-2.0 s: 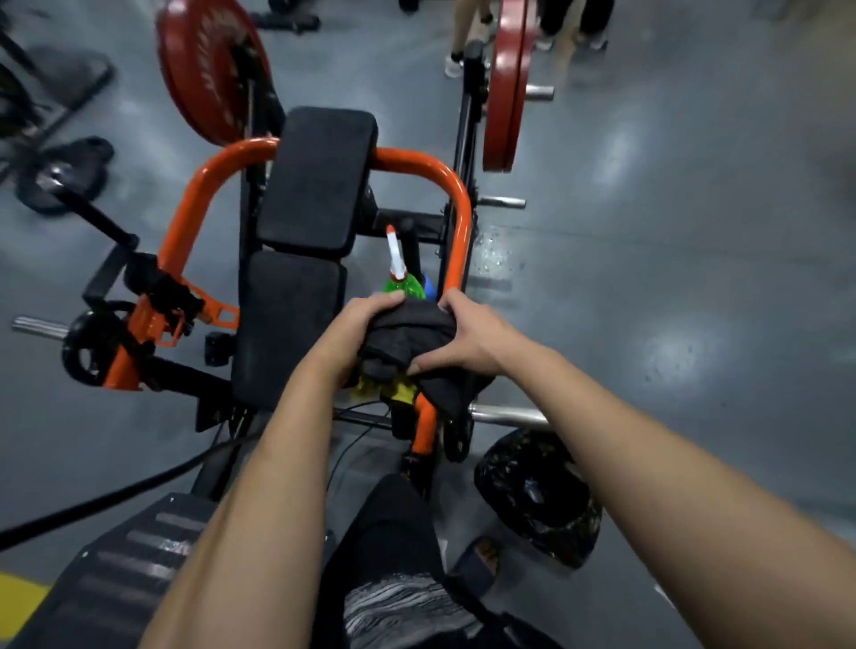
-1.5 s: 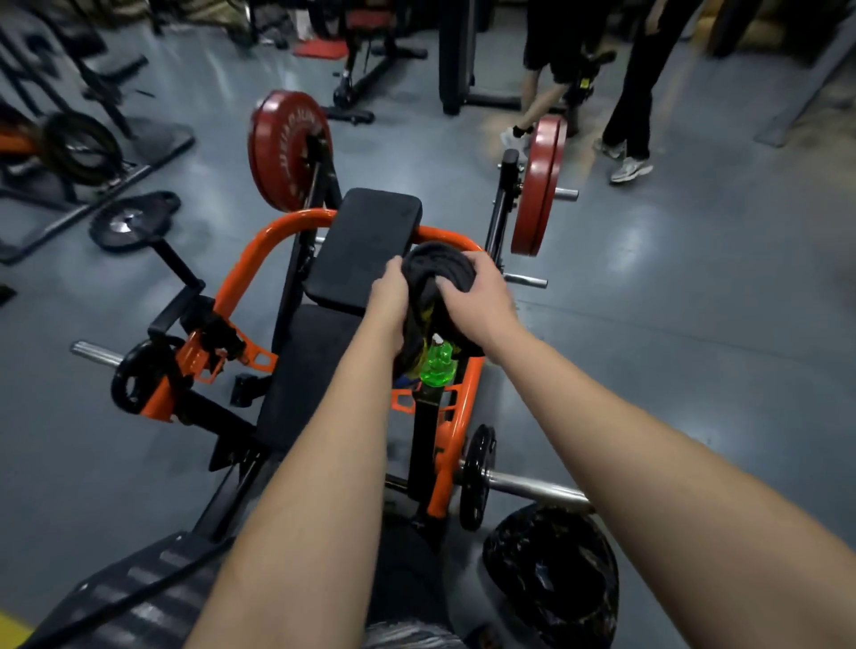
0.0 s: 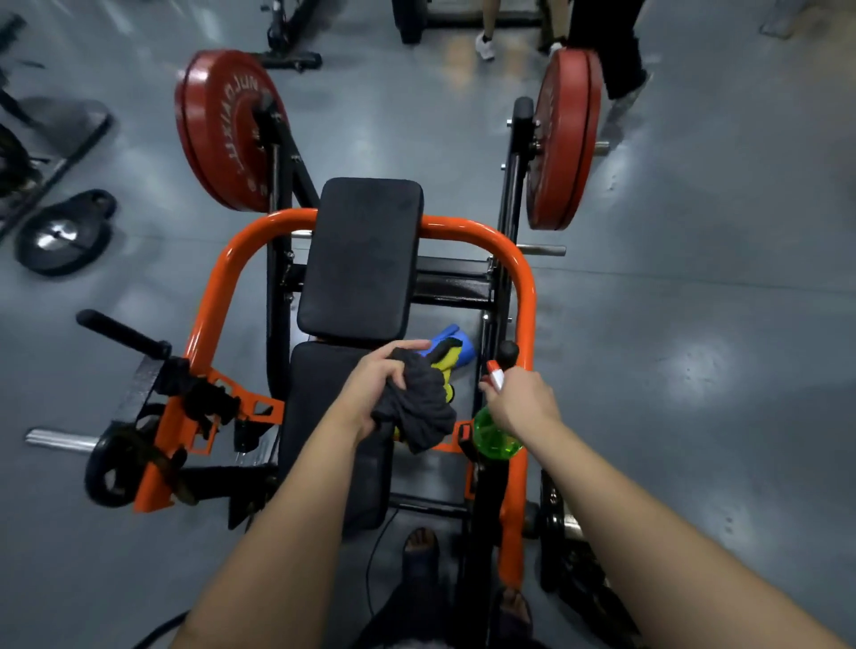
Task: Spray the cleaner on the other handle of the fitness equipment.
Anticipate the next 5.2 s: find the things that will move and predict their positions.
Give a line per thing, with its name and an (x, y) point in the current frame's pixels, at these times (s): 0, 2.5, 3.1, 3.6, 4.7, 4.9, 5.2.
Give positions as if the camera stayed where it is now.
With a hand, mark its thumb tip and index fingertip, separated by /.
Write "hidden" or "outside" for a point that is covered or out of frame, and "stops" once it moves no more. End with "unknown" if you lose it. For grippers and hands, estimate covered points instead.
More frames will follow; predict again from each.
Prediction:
black and yellow cloth: (420, 395) (5, 612) (63, 543) (205, 412) (347, 397) (343, 396) (294, 380)
green spray bottle: (496, 423) (223, 486) (229, 450) (316, 372) (487, 415) (483, 416) (362, 377)
left hand: (399, 392)/(430, 360) outside (27, 518)/(34, 516) (194, 380)/(198, 381) (368, 358)/(361, 365) (366, 357)/(358, 365) (304, 333)/(304, 346)
right hand: (487, 379)/(506, 390) (143, 483)/(154, 483) (186, 434)/(185, 431) (287, 354)/(295, 356) (487, 381)/(497, 394) (479, 388)/(480, 410) (348, 350)/(362, 364)

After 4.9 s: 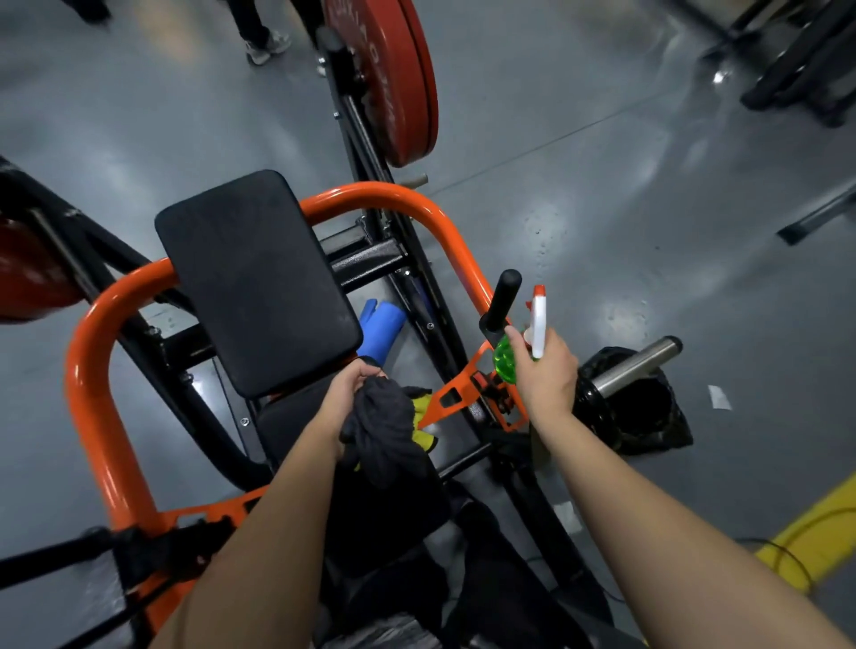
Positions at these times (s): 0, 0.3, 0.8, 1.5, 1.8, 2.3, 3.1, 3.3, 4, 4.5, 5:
black and yellow cloth: (388, 426) (327, 447) (193, 591) outside outside (48, 564) (45, 566) (24, 565) (55, 552) (51, 567) (77, 543)
green spray bottle: (516, 352) (381, 397) (227, 479) (113, 623) (28, 590) (97, 564) (126, 598) (121, 565) (138, 570) (121, 578) (128, 564)
left hand: (379, 372)/(382, 386) (299, 394)/(311, 407) (135, 556)/(138, 577) outside outside outside (49, 541)/(40, 523) (24, 535)/(16, 547) (58, 528)/(61, 525) (76, 562)/(35, 559) (92, 548)/(80, 530)
right hand: (509, 328)/(521, 347) (364, 377)/(383, 382) (192, 456)/(224, 465) outside/(77, 639) outside/(7, 585) outside/(6, 539) (53, 550)/(89, 564) (48, 524)/(81, 544) (81, 529)/(101, 544) (72, 539)/(79, 549) (70, 526)/(86, 533)

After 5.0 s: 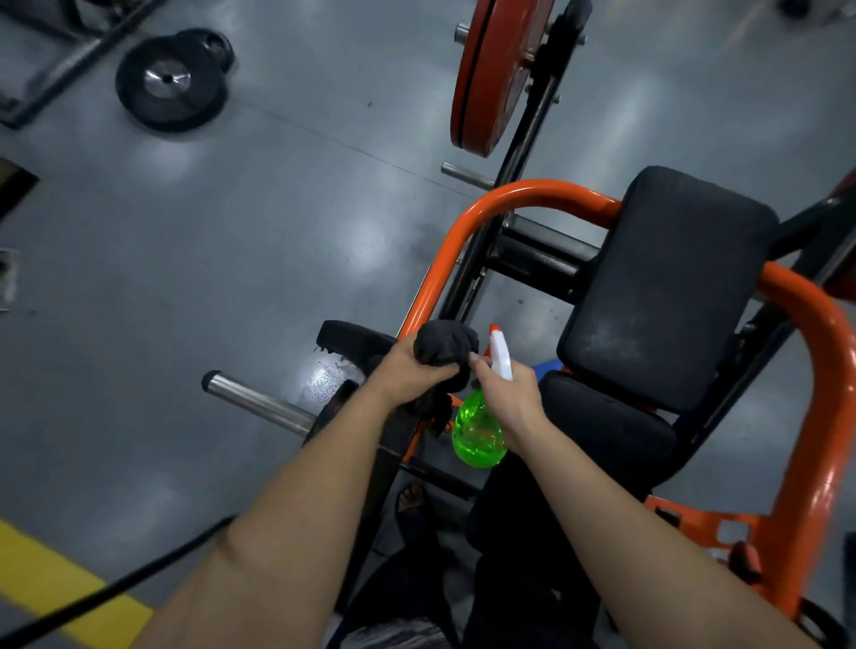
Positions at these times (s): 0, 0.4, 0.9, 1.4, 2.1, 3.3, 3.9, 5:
black and yellow cloth: (444, 359) (432, 351) (445, 357) (438, 362) (444, 348) (425, 385) (427, 380) (354, 525)
green spray bottle: (481, 420) (473, 399) (490, 420) (495, 425) (500, 428) (487, 448) (505, 427) (480, 437)
left hand: (455, 375)/(447, 349) (454, 354)/(448, 345) (466, 371)/(457, 345) (429, 378)/(426, 350) (472, 347)/(445, 313) (417, 379)/(414, 381) (396, 358)/(402, 355) (381, 457)/(398, 437)
right hand: (475, 354)/(473, 367) (468, 347)/(471, 360) (490, 369)/(486, 383) (477, 351)/(481, 372) (492, 367)/(495, 384) (483, 389)/(483, 402) (501, 360)/(500, 376) (467, 368)/(466, 387)

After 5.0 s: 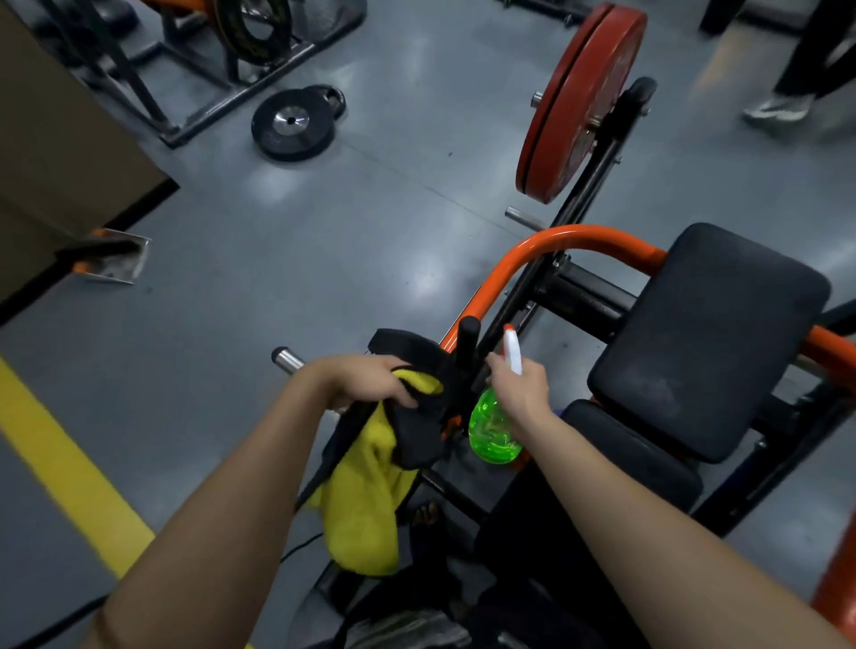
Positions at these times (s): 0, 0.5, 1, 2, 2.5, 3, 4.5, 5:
black and yellow cloth: (379, 462) (452, 399) (456, 386) (469, 396) (465, 389) (463, 388) (450, 407) (454, 396)
green spray bottle: (496, 418) (522, 430) (500, 441) (562, 462) (560, 461) (558, 461) stops
left hand: (410, 411)/(426, 401) (467, 399)/(430, 348) (483, 385)/(444, 354) (497, 360)/(462, 352) (473, 364)/(449, 353) (457, 369)/(440, 357) (465, 375)/(460, 371) (442, 397)/(424, 370)
right hand: (494, 358)/(491, 372) (520, 373)/(523, 390) (497, 386)/(495, 413) (551, 408)/(548, 428) (555, 410)/(549, 427) (555, 412)/(550, 429) (555, 407)/(546, 428) (559, 406)/(547, 425)

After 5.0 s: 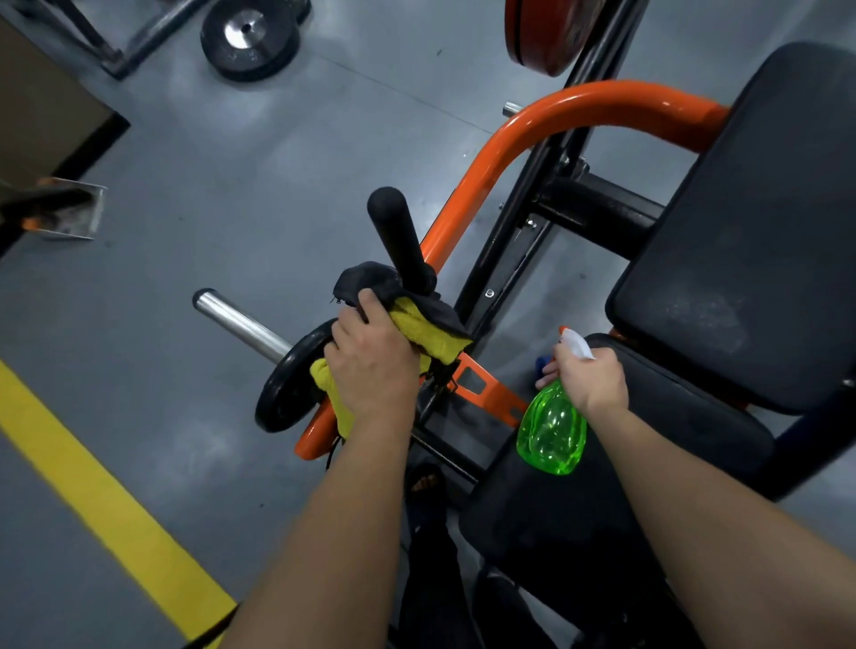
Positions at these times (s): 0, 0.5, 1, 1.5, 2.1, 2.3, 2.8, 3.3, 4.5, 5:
black and yellow cloth: (408, 337) (400, 364) (411, 349) (413, 351) (407, 346) (407, 346) (382, 369) (353, 413) (346, 419) (321, 424)
green spray bottle: (552, 419) (553, 419) (552, 418) (551, 418) (553, 418) (551, 419) (526, 450) (417, 437) (384, 403) (388, 400)
left hand: (391, 339)/(361, 303) (405, 332)/(406, 336) (379, 361)/(353, 303) (397, 351)/(361, 318) (399, 345)/(356, 314) (397, 352)/(355, 316) (389, 342)/(364, 324) (332, 433)/(313, 363) (346, 468)/(326, 418) (324, 407)/(333, 411)
right hand: (562, 344)/(546, 372) (562, 347)/(546, 373) (561, 341)/(545, 372) (560, 345)/(546, 371) (561, 345)/(546, 372) (561, 346)/(544, 372) (476, 364)/(491, 405) (348, 353)/(388, 403) (292, 359)/(320, 367) (298, 365)/(324, 371)

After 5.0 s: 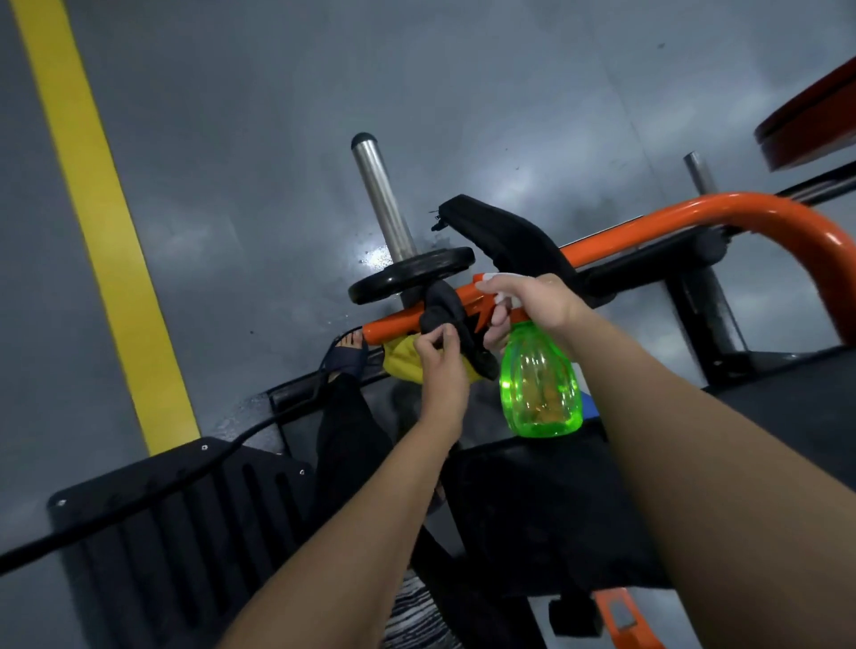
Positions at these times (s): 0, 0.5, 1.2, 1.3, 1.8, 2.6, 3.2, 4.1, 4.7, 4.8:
black and yellow cloth: (435, 337) (413, 347) (432, 331) (433, 336) (427, 344) (444, 324) (441, 342) (535, 334) (532, 318) (530, 323)
green spray bottle: (538, 371) (534, 369) (536, 366) (535, 366) (531, 369) (528, 373) (528, 373) (622, 392) (648, 430) (645, 425)
left hand: (450, 327)/(447, 332) (430, 318)/(413, 337) (466, 313)/(453, 328) (460, 310)/(450, 321) (408, 332)/(401, 341) (468, 320)/(456, 330) (460, 292)/(465, 302) (581, 258)/(554, 263) (565, 332)/(521, 273) (561, 349)/(519, 280)
right hand: (480, 291)/(495, 310) (476, 289)/(486, 312) (476, 283)/(490, 317) (475, 285)/(486, 316) (476, 288)/(483, 308) (478, 284)/(485, 315) (478, 288)/(490, 316) (657, 302)/(634, 320) (674, 327)/(645, 368) (678, 321)/(643, 368)

